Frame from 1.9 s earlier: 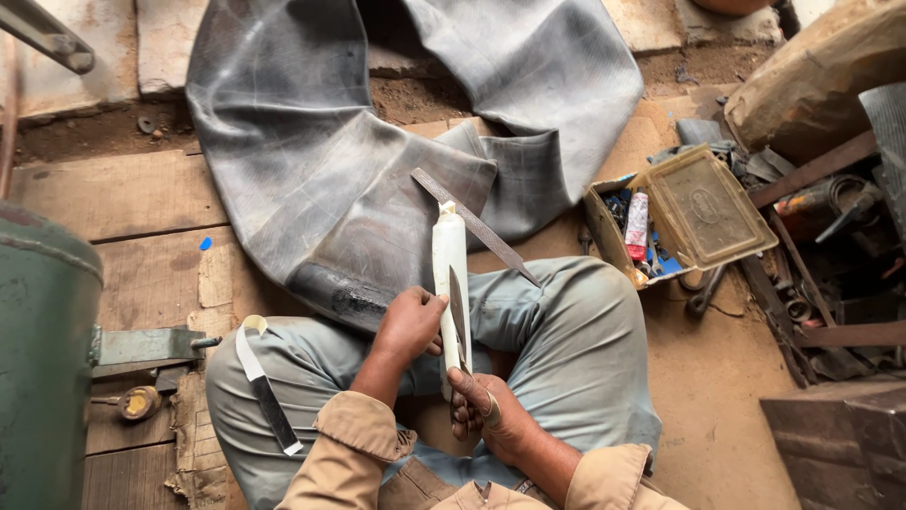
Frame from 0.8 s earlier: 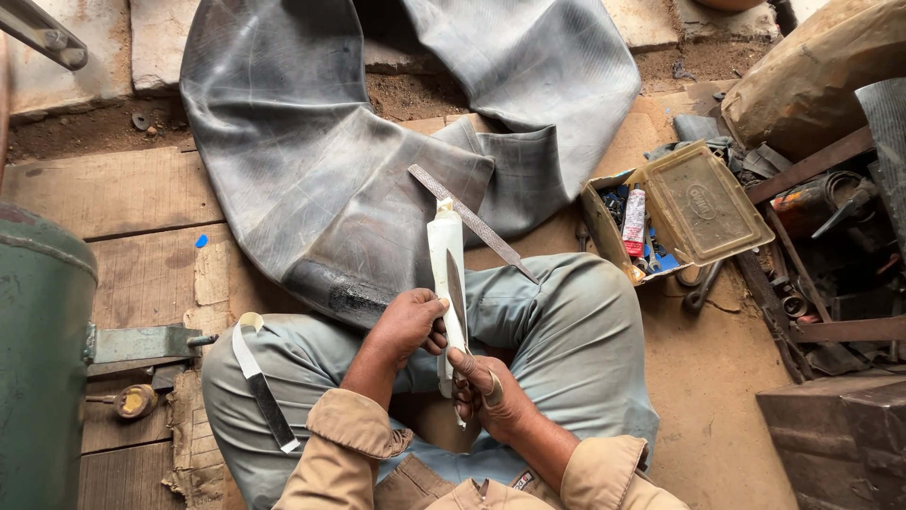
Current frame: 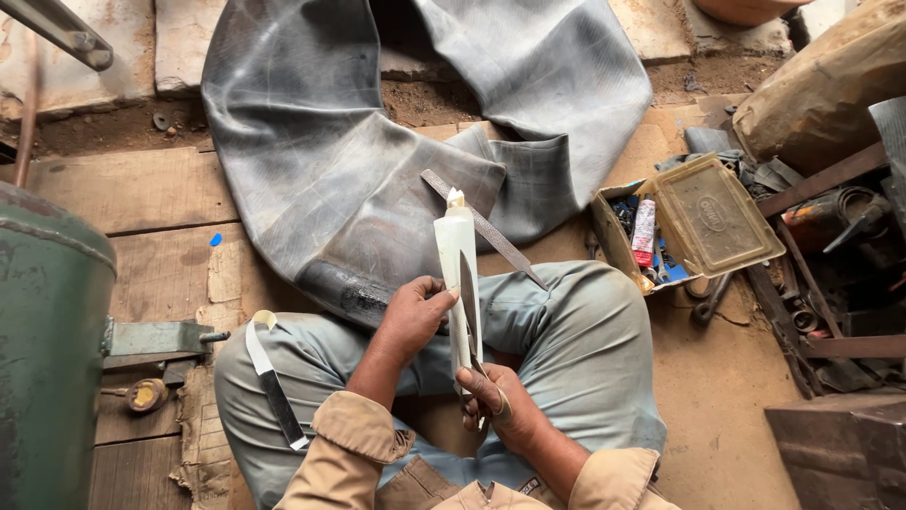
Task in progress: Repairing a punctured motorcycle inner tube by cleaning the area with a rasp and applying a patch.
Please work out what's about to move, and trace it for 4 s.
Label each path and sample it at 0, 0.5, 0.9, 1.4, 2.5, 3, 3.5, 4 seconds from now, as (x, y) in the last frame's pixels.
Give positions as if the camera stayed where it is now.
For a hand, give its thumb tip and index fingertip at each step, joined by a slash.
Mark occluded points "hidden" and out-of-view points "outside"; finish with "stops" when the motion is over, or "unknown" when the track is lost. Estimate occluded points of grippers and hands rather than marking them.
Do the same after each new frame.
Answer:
white roll of patch rubber: (457, 290) (463, 299) (468, 300) (462, 302) (469, 301) stops

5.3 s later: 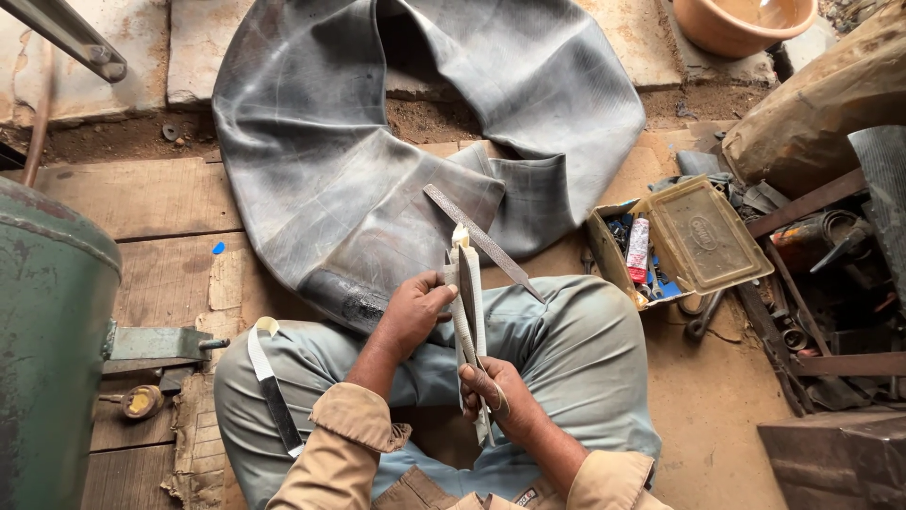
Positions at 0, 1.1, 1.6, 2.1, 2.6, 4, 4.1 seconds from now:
brass-handled scissors: (474, 340) (470, 312) (471, 293) (465, 233) (426, 225) stops
white roll of patch rubber: (474, 315) (479, 338) (479, 338) (479, 338) (458, 338) (458, 330) (458, 341)
narrow black patch strip with white ends: hidden (460, 309) (457, 303) (388, 324) (353, 324) hidden hidden
left hand: (454, 287)/(462, 288) (458, 297)/(473, 295) (455, 305)/(470, 301) (384, 304)/(399, 305) (365, 322)/(360, 315) (441, 301)/(474, 313) (452, 308)/(484, 326)
right hand: (463, 366)/(468, 387) (465, 342)/(464, 368) (470, 325)/(467, 349) (449, 281)/(448, 282) (480, 275)/(494, 261) (466, 327)/(463, 282) (492, 257)/(490, 215)

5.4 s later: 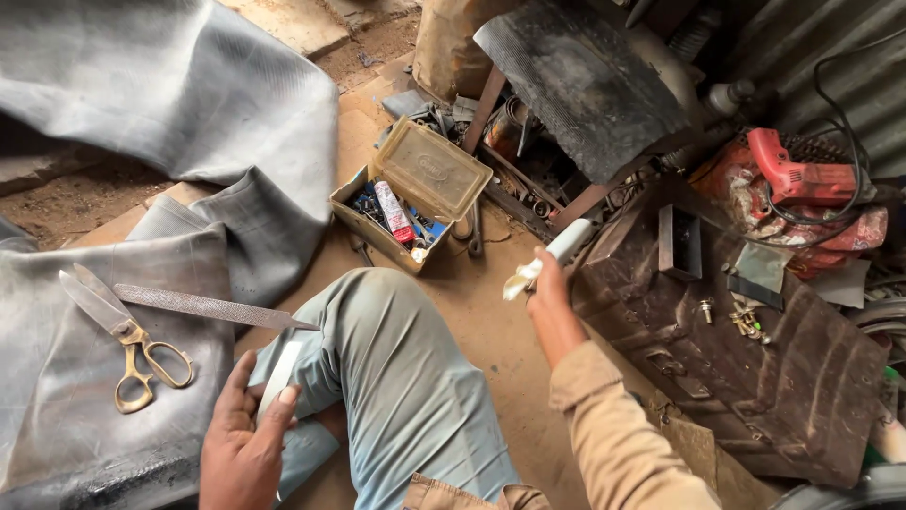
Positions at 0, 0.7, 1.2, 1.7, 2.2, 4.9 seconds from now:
white roll of patch rubber: (555, 252) (564, 242) (580, 243) stops
narrow black patch strip with white ends: (279, 382) (270, 394) (280, 373) (215, 436) (68, 374) (59, 349)
left hand: (291, 393)/(250, 356) (272, 406)/(243, 375) (279, 405)/(252, 364) (160, 430)/(154, 415) (4, 505)/outside unknown
right hand: (539, 249)/(541, 252) (552, 228)/(555, 233) (537, 225)/(545, 216) (267, 451)/(246, 419) (167, 338)/(127, 330) (212, 456)/(204, 451)

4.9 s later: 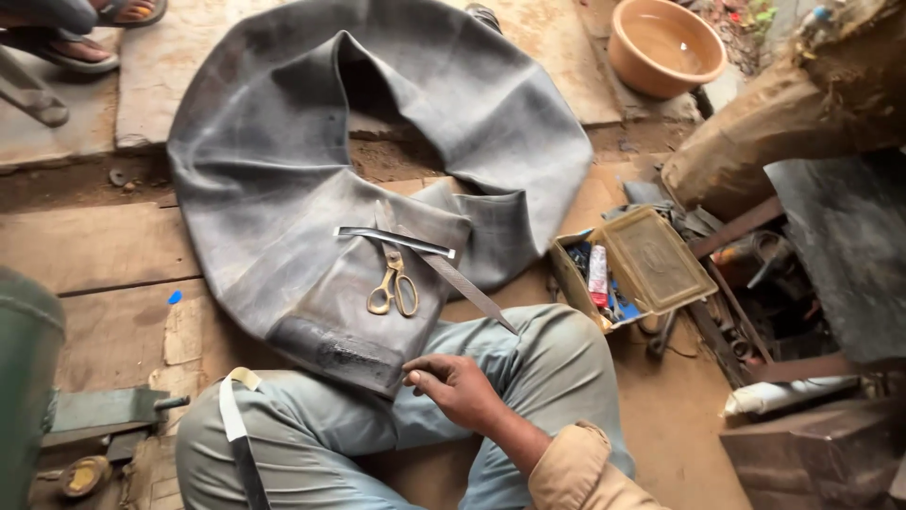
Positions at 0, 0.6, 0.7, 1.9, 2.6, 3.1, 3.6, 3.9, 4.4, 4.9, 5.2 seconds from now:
black patch strip with peeling white backing: (242, 443) (242, 443) (242, 443) (242, 443) (250, 453) (317, 386) (369, 343) (370, 338) (379, 336) (433, 352) (423, 363)
right hand: (415, 376)/(407, 370) (405, 382)/(397, 375) (398, 371)/(390, 364) (427, 359)/(417, 353) (431, 372)/(422, 366) (406, 385)/(396, 373) (394, 361)/(384, 337) (397, 359)/(390, 343) (415, 343)/(410, 330) (436, 321)/(431, 309) (430, 324)/(425, 316)

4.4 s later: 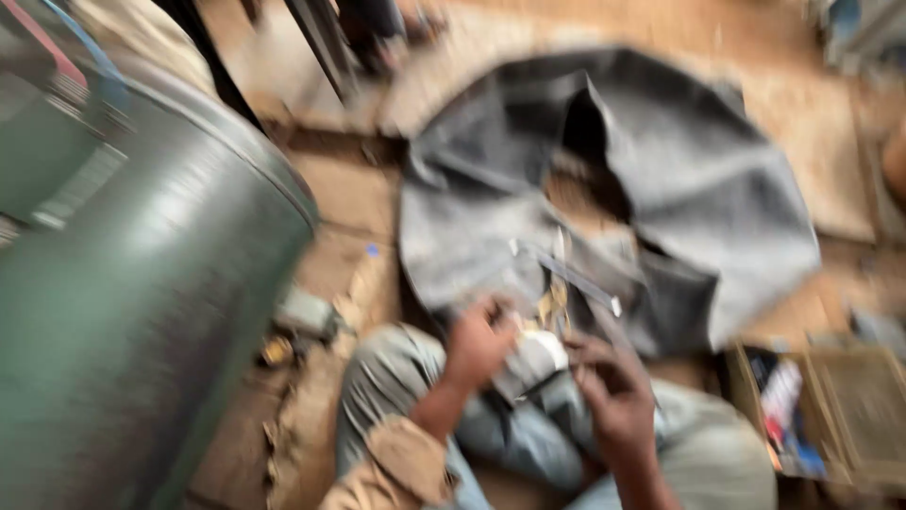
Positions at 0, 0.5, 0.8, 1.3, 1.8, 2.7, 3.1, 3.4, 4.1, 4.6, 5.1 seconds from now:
black patch strip with peeling white backing: (549, 351) (583, 389) (566, 395) (558, 377) (523, 354) (505, 336) (544, 349) (573, 376) (559, 388) (535, 359) (497, 332)
large grey rubber inner tube: (573, 234) (573, 234) (557, 205) (533, 188) (495, 180) (477, 176) (482, 175) (511, 188) (531, 202) (504, 192) (490, 188)
left hand: (516, 321)/(514, 308) (479, 386)/(476, 379) (470, 334)/(474, 333) (465, 304)/(476, 309) (462, 302)/(473, 305) (456, 295)/(468, 293) (455, 296)/(471, 297) (456, 297)/(473, 298) (455, 303)/(474, 300) (483, 346)/(485, 321) (482, 349)/(482, 323)
right hand: (576, 373)/(576, 359) (592, 364)/(591, 351) (582, 365)/(579, 355) (560, 366)/(556, 349) (529, 332)/(525, 325) (507, 322)/(515, 320) (549, 330)/(549, 328) (580, 367)/(578, 358) (566, 371)/(564, 366) (541, 354)/(540, 346) (505, 342)/(508, 331)

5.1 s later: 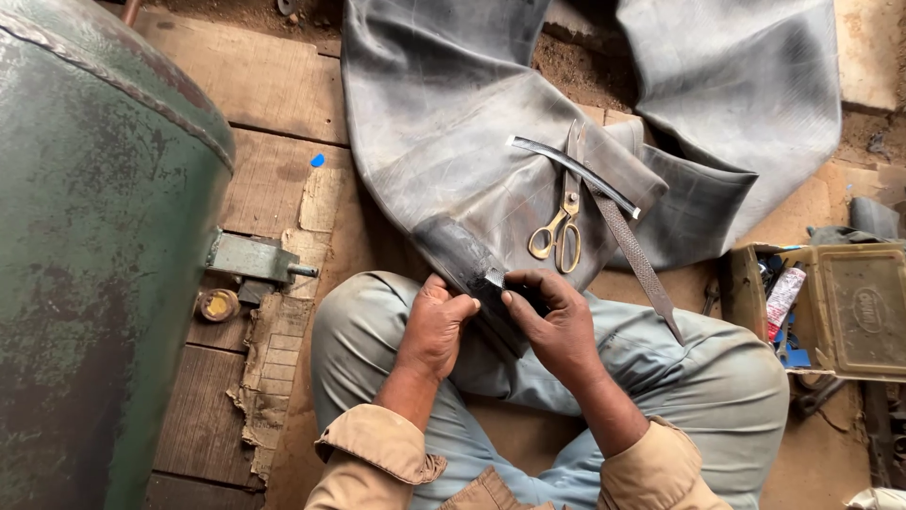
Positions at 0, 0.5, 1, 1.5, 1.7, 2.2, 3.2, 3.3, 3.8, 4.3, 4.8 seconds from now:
black patch strip with peeling white backing: (501, 290) (493, 286) (493, 284) (503, 285) (511, 290) (493, 283) (490, 284) (490, 284) (493, 286) (505, 310) (503, 312)
large grey rubber inner tube: (552, 127) (552, 125) (554, 123) (549, 125) (545, 124) (546, 124) (551, 126) (552, 125) (553, 124) (551, 125) (569, 116)
left hand: (478, 303)/(477, 270) (476, 303)/(475, 267) (476, 301)/(476, 268) (477, 301)/(477, 267) (474, 302)/(476, 266) (453, 257)/(470, 254) (465, 257)/(475, 257) (470, 259)/(477, 257) (480, 265)/(483, 263) (480, 264)/(485, 263) (460, 252)/(477, 250)

